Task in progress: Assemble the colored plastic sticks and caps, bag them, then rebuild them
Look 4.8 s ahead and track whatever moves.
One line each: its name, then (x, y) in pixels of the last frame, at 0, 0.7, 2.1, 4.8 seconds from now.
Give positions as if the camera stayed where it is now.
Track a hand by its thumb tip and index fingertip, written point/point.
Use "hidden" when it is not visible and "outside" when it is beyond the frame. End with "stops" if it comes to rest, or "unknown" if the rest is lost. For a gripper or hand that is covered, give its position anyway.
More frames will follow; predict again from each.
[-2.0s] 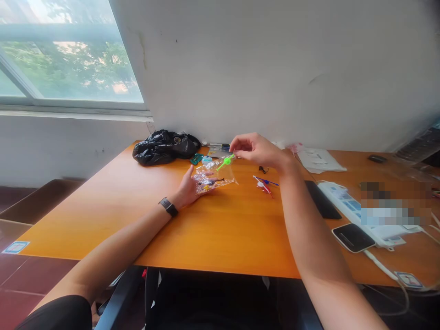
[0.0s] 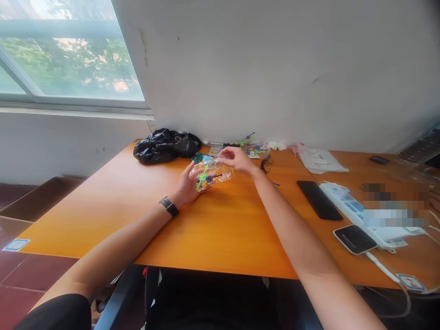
right hand: (217, 160)/(220, 158) (223, 156)/(226, 162) (222, 144)/(226, 160) unknown

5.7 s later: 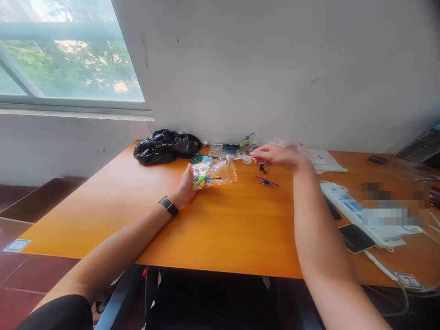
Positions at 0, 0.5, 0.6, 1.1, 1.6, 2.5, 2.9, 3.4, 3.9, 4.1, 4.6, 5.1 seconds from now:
clear plastic bag: (215, 172) (213, 173) (213, 173) (213, 173) (218, 175) (215, 174) (215, 174) (213, 171) (210, 171) (210, 170) (212, 168) (229, 172)
green plastic stick with cap: (201, 179) (202, 179) (202, 179) (202, 180) (203, 179) (203, 179) (203, 179) (200, 177) (201, 178) (202, 175) (200, 174) (231, 181)
red and white plastic stick with cap: (247, 159) (239, 169) (237, 169) (238, 166) (236, 167) (227, 169) (223, 173) (220, 162) (211, 163) (207, 166) (207, 166) (225, 176)
left hand: (192, 163)/(204, 165) (192, 163)/(204, 165) (193, 163)/(204, 166) (194, 165)/(206, 166) (206, 166)/(207, 169) (198, 163)/(207, 165) (198, 164)/(209, 166) (195, 163)/(205, 164) (195, 162)/(205, 163) (197, 162)/(207, 164) (193, 161)/(202, 164) (202, 166)/(215, 168)
right hand: (248, 156)/(258, 164) (239, 168)/(250, 172) (237, 168)/(247, 173) (239, 165)/(249, 171) (238, 166)/(247, 171) (229, 167)/(233, 170) (224, 167)/(223, 167) (223, 154)/(225, 153) (213, 157)/(219, 155) (210, 160)/(213, 163) (227, 159)/(226, 162) (229, 154)/(221, 159)

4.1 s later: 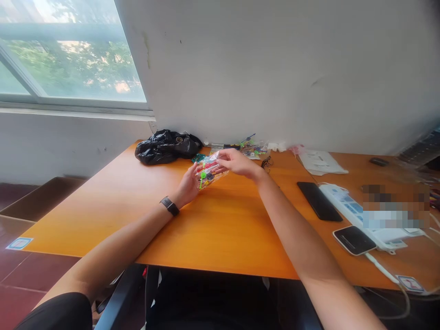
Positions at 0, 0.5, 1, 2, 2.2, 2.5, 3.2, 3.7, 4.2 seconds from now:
clear plastic bag: (211, 171) (213, 168) (231, 173) (217, 182) (216, 182) (219, 182) (219, 185) stops
green plastic stick with cap: (203, 175) (201, 175) (232, 181) (224, 198) (224, 197) (226, 199) (226, 199) (225, 198) (218, 196)
red and white plastic stick with cap: (208, 167) (208, 167) (226, 177) (214, 189) (214, 187) (216, 189) (214, 189) (213, 189) hidden
blue plastic stick with cap: (267, 183) (267, 183) (267, 183) (268, 184) (260, 170) (236, 146) (218, 181) stops
left hand: (198, 162)/(208, 164) (194, 162)/(203, 165) (203, 166)/(217, 168) (225, 191)/(223, 187) (225, 192)/(224, 188) (227, 194)/(224, 191) (227, 195)/(224, 190) (226, 195)/(225, 187) (223, 183)/(222, 180)
right hand: (211, 161)/(214, 163) (228, 159)/(227, 162) (231, 155)/(222, 159) (256, 182)/(266, 175) (250, 164)/(258, 164) (235, 134)/(236, 135) (215, 171)/(215, 173) (215, 174)/(216, 176) (225, 168)/(220, 170)

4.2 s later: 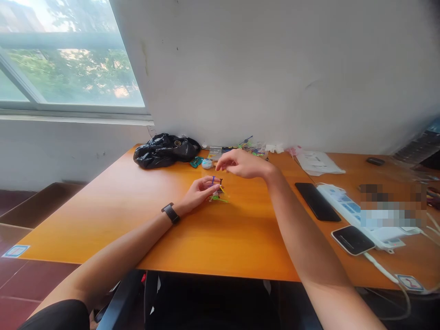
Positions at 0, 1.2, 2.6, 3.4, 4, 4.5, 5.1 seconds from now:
clear plastic bag: (219, 189) (224, 206) (222, 211) (224, 212) (226, 211) (223, 208) (223, 215)
green plastic stick with cap: (217, 199) (223, 219) (220, 224) (223, 225) (225, 222) (222, 220) (222, 227)
blue plastic stick with cap: (213, 183) (215, 205) (214, 209) (214, 210) (217, 207) (215, 205) (216, 212)
left hand: (221, 185)/(220, 183) (225, 190)/(220, 201) (220, 186)/(218, 182) (221, 187)/(217, 193) (221, 189)/(220, 187) (220, 188)/(217, 187) (227, 195)/(225, 195)
right hand: (223, 170)/(217, 173) (233, 188)/(234, 177) (235, 187)/(232, 190) (233, 187)/(233, 189) (232, 189)/(229, 187) (233, 188)/(230, 187) (226, 195)/(225, 195)

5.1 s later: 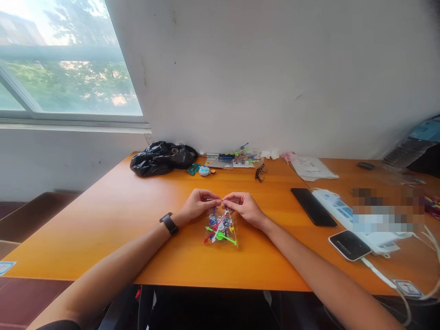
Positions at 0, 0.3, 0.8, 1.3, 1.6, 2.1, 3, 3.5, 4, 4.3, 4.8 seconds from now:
clear plastic bag: (221, 223) (220, 217) (222, 212) (225, 222) (220, 218) (222, 214) (220, 221) (221, 219) (221, 222) (222, 222) (225, 225)
green plastic stick with cap: (220, 236) (219, 228) (221, 222) (224, 232) (219, 227) (221, 224) (218, 230) (219, 231) (220, 233) (221, 233) (225, 237)
red and white plastic stick with cap: (219, 226) (218, 222) (219, 216) (222, 225) (217, 222) (219, 218) (218, 223) (218, 223) (219, 225) (220, 225) (224, 228)
blue plastic stick with cap: (213, 220) (211, 215) (213, 209) (217, 218) (212, 215) (213, 212) (214, 217) (212, 218) (212, 219) (213, 219) (218, 221)
left hand: (224, 202)/(222, 202) (218, 198)/(214, 199) (217, 195)/(215, 196) (223, 203)/(222, 203) (219, 200)/(214, 204) (218, 196)/(213, 202) (219, 197)/(212, 205) (219, 200)/(215, 202) (219, 201)/(216, 204) (219, 202)/(215, 204) (221, 203)/(216, 208)
right hand: (223, 203)/(222, 202) (228, 197)/(228, 196) (233, 193)/(230, 193) (223, 202)/(222, 206) (227, 199)/(226, 203) (229, 197)/(228, 199) (227, 201)/(229, 208) (227, 203)/(229, 207) stops

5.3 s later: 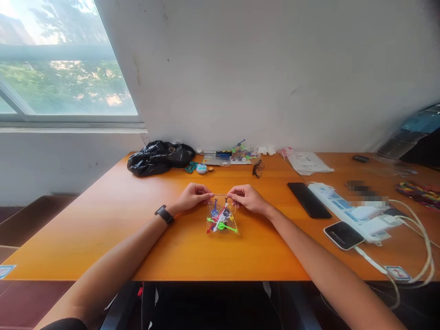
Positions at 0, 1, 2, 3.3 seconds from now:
clear plastic bag: (222, 214) (221, 213) (222, 219) (223, 156)
left hand: (216, 195)/(211, 199) (216, 195)/(213, 196) (219, 201)/(218, 197) (216, 201)/(220, 196)
right hand: (227, 195)/(229, 200) (227, 198)/(222, 192) (222, 200)/(221, 203) (228, 199)/(224, 191)

